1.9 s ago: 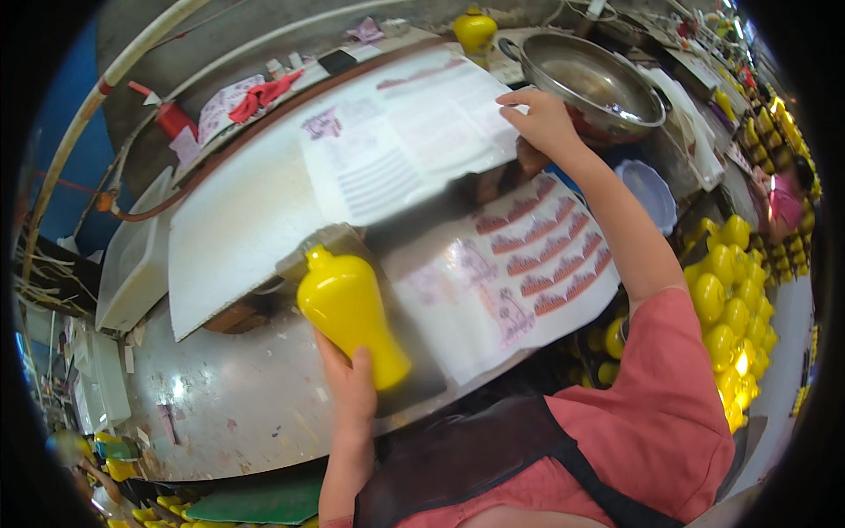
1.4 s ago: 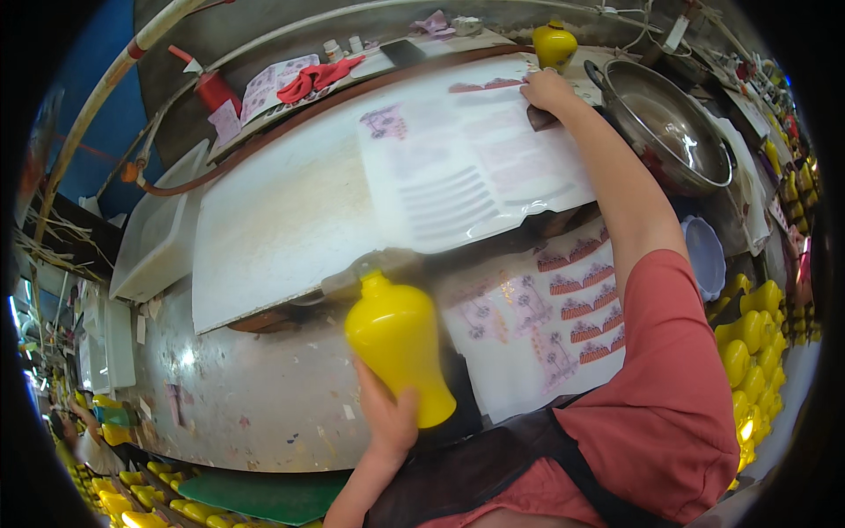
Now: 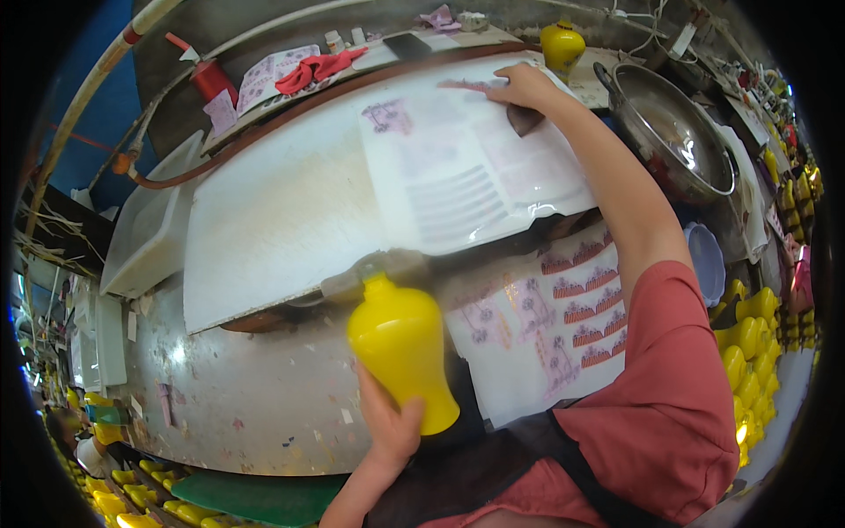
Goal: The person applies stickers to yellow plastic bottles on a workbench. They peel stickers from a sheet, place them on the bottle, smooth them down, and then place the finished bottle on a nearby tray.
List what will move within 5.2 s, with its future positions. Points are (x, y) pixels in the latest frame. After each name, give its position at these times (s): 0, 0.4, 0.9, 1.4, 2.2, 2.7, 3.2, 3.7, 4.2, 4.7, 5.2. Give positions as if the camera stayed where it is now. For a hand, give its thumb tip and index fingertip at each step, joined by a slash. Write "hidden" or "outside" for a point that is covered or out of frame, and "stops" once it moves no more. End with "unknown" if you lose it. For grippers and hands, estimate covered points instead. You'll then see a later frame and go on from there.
yellow vase-shaped bottle: (401, 350) (397, 349) (402, 351) (399, 385) (399, 385) (399, 385) (399, 385) (400, 381) (400, 377) (402, 393) (400, 391)
red patterned sticker strip: (475, 87) (490, 121) (522, 212) (557, 421) (460, 467) (424, 425) (427, 409) stops
flat brown scraper: (523, 119) (548, 148) (600, 222) (665, 384) (551, 462) (529, 450) (511, 439) (496, 430) (494, 430) (502, 426) (489, 434)
left hand: (416, 392)/(371, 343) (409, 394)/(363, 348) (410, 383)/(351, 341) (534, 398)/(537, 372) (430, 455)/(430, 449) (371, 420)/(367, 409) (372, 400)/(366, 386) (426, 398)/(374, 358) (420, 400)/(381, 351) (402, 407)/(387, 350) (423, 394)/(384, 346)
right hand: (488, 93)/(500, 79) (502, 72)/(509, 73) (513, 112)/(516, 118) (566, 378)/(565, 362) (514, 415)/(512, 420) (521, 365)/(514, 370) (515, 374)/(510, 373) (454, 388)/(453, 327) (445, 403)/(448, 324) (454, 390)/(448, 330) (442, 396)/(448, 326)

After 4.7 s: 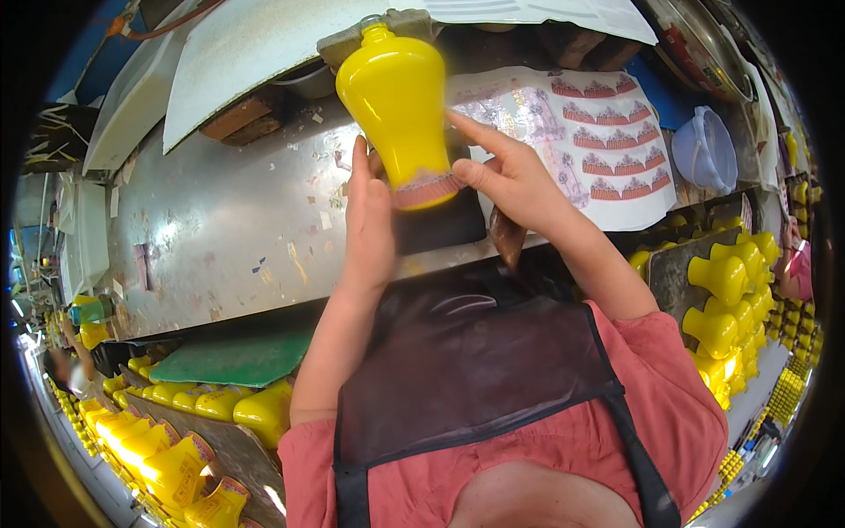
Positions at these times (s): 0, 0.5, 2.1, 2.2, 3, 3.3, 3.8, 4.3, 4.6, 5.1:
yellow vase-shaped bottle: (397, 111) (394, 115) (393, 108) (393, 108) (396, 108) (386, 108) (386, 122) (390, 123) (387, 123) (382, 123)
red patterned sticker strip: (425, 191) (426, 187) hidden hidden (408, 195) (381, 190) (427, 182) (432, 179) (432, 176) (425, 182)
flat brown scraper: (507, 235) (491, 243) (446, 170) (442, 173) (437, 182) (450, 166) (470, 143) (479, 292) (492, 274) (491, 263)
left hand: (393, 179)/(379, 130) (418, 176)/(376, 126) (437, 183)/(381, 134) (437, 182)/(382, 134) (377, 196)/(372, 153) (372, 212)/(369, 169) (442, 229)/(393, 179) (437, 229)/(398, 177) unknown
right hand: (454, 176)/(450, 114) (440, 183)/(450, 109) (467, 146)/(455, 124) (453, 164)/(437, 137) (454, 177)/(442, 143) (423, 198)/(413, 178) (470, 146)/(473, 114) (466, 235)/(467, 167) (463, 229)/(457, 168) (426, 193)/(447, 104)

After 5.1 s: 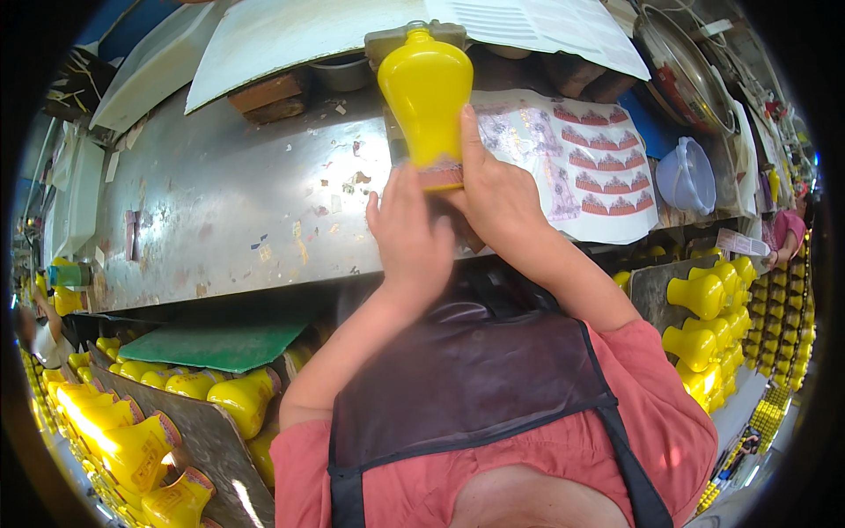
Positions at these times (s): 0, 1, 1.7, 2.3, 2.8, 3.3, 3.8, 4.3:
red patterned sticker strip: (440, 176) (456, 161) (444, 179) (445, 173) (441, 175) (430, 176) (429, 179) (437, 178)
flat brown scraper: (492, 258) (494, 227) (507, 225) (497, 239) (501, 234) (486, 233) (488, 231) (500, 225)
left hand: (437, 221)/(410, 166) (433, 192)/(405, 133) (446, 184)/(403, 105) (438, 166)/(389, 118) (446, 181)/(399, 109) (442, 185)/(399, 111) (416, 153)/(389, 110) (409, 157)/(390, 114)
right hand: (439, 186)/(468, 109) (450, 178)/(480, 92) (461, 173)/(464, 153) (463, 170)/(467, 175) (468, 161)/(466, 151) (462, 164)/(452, 142) (445, 165)/(450, 144) (458, 159)/(447, 135)

